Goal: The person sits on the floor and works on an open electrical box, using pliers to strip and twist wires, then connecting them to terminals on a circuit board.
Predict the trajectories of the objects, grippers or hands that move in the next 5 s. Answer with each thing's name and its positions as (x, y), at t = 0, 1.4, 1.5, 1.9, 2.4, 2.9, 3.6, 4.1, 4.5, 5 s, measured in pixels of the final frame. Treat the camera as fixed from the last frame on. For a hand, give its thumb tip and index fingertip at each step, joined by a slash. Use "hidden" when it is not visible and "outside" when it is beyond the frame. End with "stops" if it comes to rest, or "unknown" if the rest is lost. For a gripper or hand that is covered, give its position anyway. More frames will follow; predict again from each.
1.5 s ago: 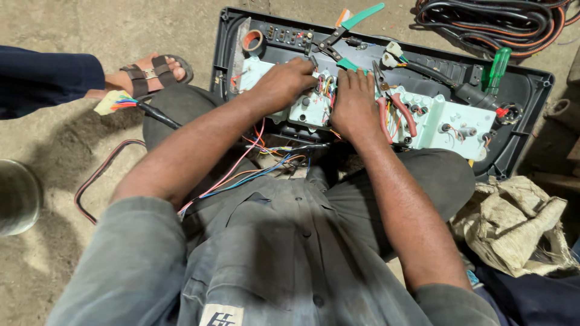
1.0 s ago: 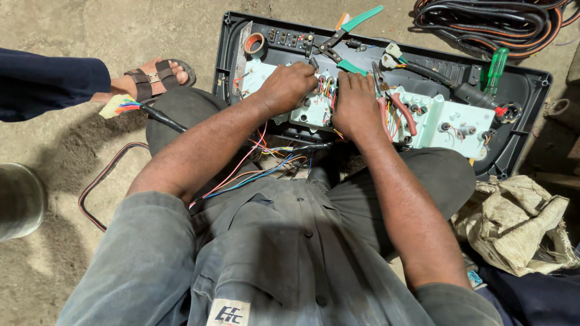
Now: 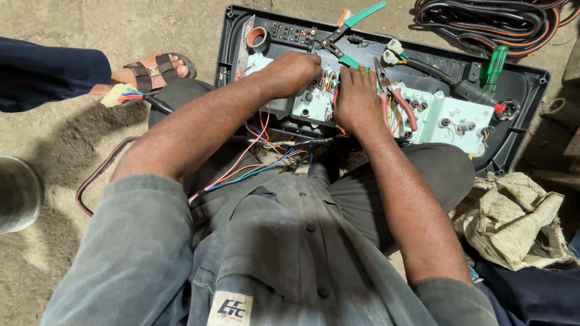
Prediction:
bunch of thin multicolored wires: (330, 83) (328, 81) (328, 80) (305, 74) (313, 78) stops
left hand: (308, 80)/(315, 76) (310, 82)/(311, 78) (307, 82)/(309, 76) (298, 77)/(304, 59) (305, 87)/(314, 68) (308, 83)/(315, 72) (312, 78)/(320, 72) (314, 79)/(322, 70) (314, 80)/(325, 70) (315, 93)/(321, 66)
right hand: (345, 95)/(346, 67) (343, 93)/(342, 67) (345, 91)/(342, 64) (308, 84)/(312, 72) (314, 82)/(314, 73) (317, 75)/(320, 73) (318, 77)/(319, 74) (322, 72)/(323, 70) (317, 75)/(318, 70) (317, 84)/(321, 74)

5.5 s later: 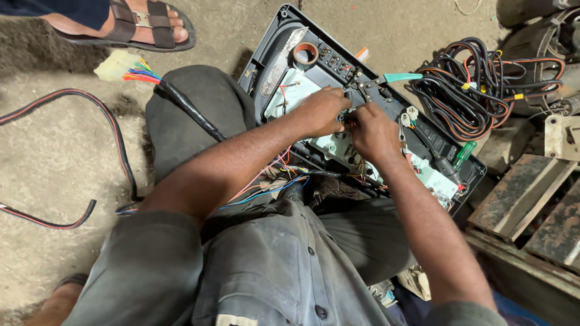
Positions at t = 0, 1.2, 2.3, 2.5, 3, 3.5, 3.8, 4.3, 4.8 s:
bunch of thin multicolored wires: (347, 118) (345, 122) (340, 118) (340, 118) (333, 122) (342, 120) stops
left hand: (339, 129)/(346, 110) (338, 126)/(337, 123) (337, 123)/(335, 114) (330, 122)/(335, 114) (330, 117)/(334, 117) (341, 126)/(349, 116) (341, 121)/(343, 114) (341, 114)/(341, 112) (344, 115)/(342, 112)
right hand: (353, 125)/(356, 118) (339, 128)/(347, 122) (338, 123)/(346, 116) (337, 123)/(349, 118) (340, 124)/(348, 119) (339, 123)/(347, 116) (337, 120)/(347, 115) stops

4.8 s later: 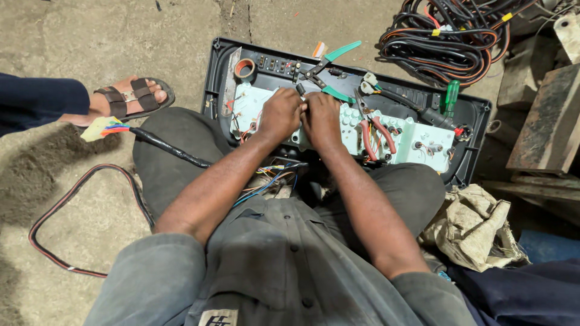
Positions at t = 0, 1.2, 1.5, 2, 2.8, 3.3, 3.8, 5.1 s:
left hand: (304, 106)/(301, 104) (304, 110)/(302, 109) (304, 105)/(301, 103) (300, 113)/(299, 106) (301, 108)/(300, 109) (302, 107)/(300, 109) (288, 106)/(293, 98) (289, 108)/(294, 99)
right hand: (303, 112)/(306, 102) (307, 113)/(310, 99) (306, 109)/(309, 100) (305, 115)/(306, 102) (301, 112)/(306, 105) (299, 117)/(304, 105) (305, 114)/(304, 107) (303, 121)/(302, 117)

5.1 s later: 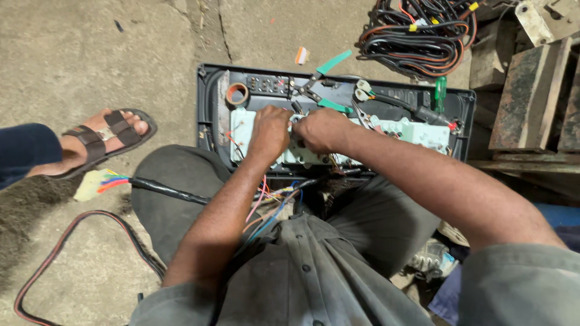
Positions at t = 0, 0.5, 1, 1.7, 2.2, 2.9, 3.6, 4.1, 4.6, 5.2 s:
bunch of thin multicolored wires: (293, 128) (304, 128) (301, 127) (301, 129) (299, 128) (307, 123) (306, 121) (305, 121) (308, 128) (310, 127)
left hand: (288, 124)/(292, 114) (304, 133)/(305, 118) (291, 134)/(298, 123) (304, 132)/(299, 124) (298, 134)/(300, 124) (295, 135)/(296, 127) (292, 128)/(289, 118) (291, 130)/(290, 122) stops
right hand: (306, 136)/(303, 131) (305, 134)/(312, 117) (307, 131)/(308, 115) (304, 132)/(306, 127) (308, 132)/(301, 125) (308, 129)/(311, 113) (310, 127)/(310, 112) (307, 125)/(308, 111) (381, 89)/(381, 72) outside

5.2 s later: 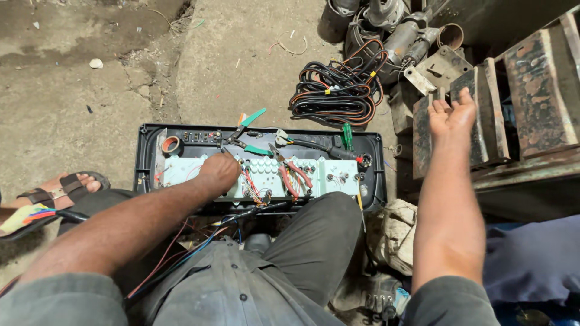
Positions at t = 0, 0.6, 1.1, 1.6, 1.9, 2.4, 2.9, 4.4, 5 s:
bunch of thin multicolored wires: (246, 174) (250, 179) (246, 175) (219, 168) (222, 170) (232, 170) stops
left hand: (225, 175)/(225, 171) (233, 176)/(233, 175) (228, 174)/(227, 175) (219, 173)/(220, 165) (222, 173)/(222, 165) (228, 169)/(230, 160) (234, 173)/(232, 168) (229, 170)/(229, 167) (229, 174)/(227, 170)
right hand: (471, 76)/(453, 94) (486, 95)/(464, 106) (339, 129)/(334, 129) (226, 165)/(227, 160) (232, 163)/(232, 162) (236, 174)/(238, 165) (235, 173)/(236, 163) (235, 173)/(234, 164) (234, 176)/(230, 163)

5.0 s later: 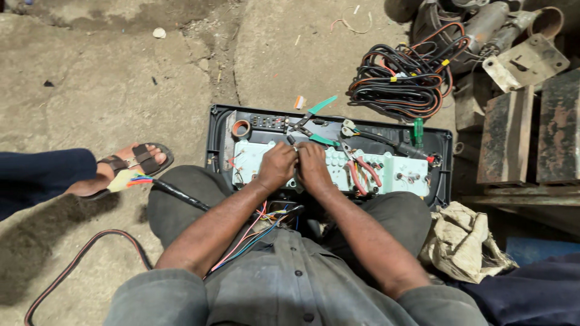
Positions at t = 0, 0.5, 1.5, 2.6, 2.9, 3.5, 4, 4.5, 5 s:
left hand: (294, 161)/(294, 157) (297, 159)/(296, 155) (286, 153)/(291, 138) (291, 161)/(292, 155) (290, 161)/(290, 152) (291, 157)/(299, 145) (290, 161)/(294, 148) (286, 162)/(289, 155) (288, 161)/(291, 155)

